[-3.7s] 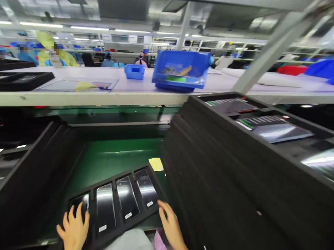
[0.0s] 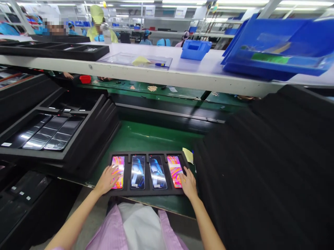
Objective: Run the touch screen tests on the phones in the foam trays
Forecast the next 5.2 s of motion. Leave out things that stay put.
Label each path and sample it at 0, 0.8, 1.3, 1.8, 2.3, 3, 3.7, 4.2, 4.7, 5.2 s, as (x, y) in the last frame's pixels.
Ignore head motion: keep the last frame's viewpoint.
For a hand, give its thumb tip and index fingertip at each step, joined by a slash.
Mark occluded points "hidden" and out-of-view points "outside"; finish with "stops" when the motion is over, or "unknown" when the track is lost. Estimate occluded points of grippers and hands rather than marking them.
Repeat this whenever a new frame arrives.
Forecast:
left hand: (117, 176)/(120, 174) (107, 184)/(105, 170) (106, 185)/(105, 171) (107, 176)/(103, 168) (122, 169)/(115, 157) (122, 170)/(113, 157) (110, 174)/(104, 161) (105, 172)/(101, 165) (109, 162)/(103, 158) (102, 175)/(102, 171)
right hand: (182, 174)/(179, 174) (138, 181)/(134, 179) (136, 183)/(132, 182) (137, 182)/(133, 180) (138, 180)/(135, 178) (138, 181)/(135, 178) (138, 181)/(135, 179) (139, 183)/(136, 180) (140, 183)/(137, 180) (122, 169)/(121, 166)

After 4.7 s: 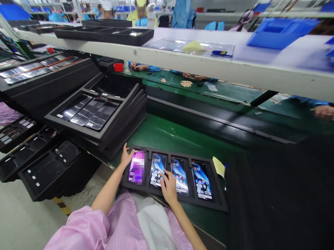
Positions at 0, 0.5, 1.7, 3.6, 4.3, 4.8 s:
smartphone with purple lock screen: (137, 167) (137, 167) (134, 167) (151, 165) stops
left hand: (132, 150)/(127, 145) (125, 161)/(125, 157) (127, 161)/(127, 158) (147, 188)/(142, 157) (146, 184)/(142, 156) (144, 178)/(141, 157)
right hand: (162, 180)/(158, 175) (145, 161)/(143, 158) (141, 171)/(139, 167) unknown

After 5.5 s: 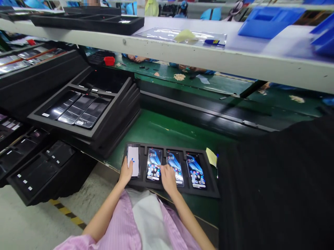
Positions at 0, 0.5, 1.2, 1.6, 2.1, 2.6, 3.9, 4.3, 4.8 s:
left hand: (131, 160)/(129, 155) (131, 171)/(133, 165) (131, 164)/(129, 157) (129, 165)/(127, 155) (137, 169)/(126, 155) (138, 168)/(126, 155) (130, 169)/(127, 156) (129, 169)/(125, 156) (130, 168)/(123, 155)
right hand: (161, 166)/(155, 168) (154, 178)/(149, 174) (189, 186)/(188, 179) (188, 184)/(187, 177) (154, 174)/(151, 169) (164, 183)/(162, 175) (171, 182)/(168, 175) (145, 177)/(142, 171) (142, 175)/(139, 171)

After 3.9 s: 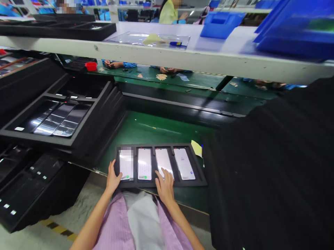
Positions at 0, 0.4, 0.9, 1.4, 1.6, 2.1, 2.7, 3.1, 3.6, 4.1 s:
left hand: (119, 172)/(115, 160) (118, 173)/(113, 160) (119, 172)/(111, 160) (118, 170)/(110, 160) (118, 170)/(111, 160) (119, 172)/(112, 160) (118, 172)/(112, 160) (138, 181)/(142, 173) stops
right hand: (159, 179)/(157, 172) (134, 178)/(131, 173) (131, 176)/(129, 173) (128, 176)/(126, 170) (131, 175)/(128, 173) (130, 176)/(128, 175) (136, 174)/(133, 172) (153, 176)/(149, 173) stops

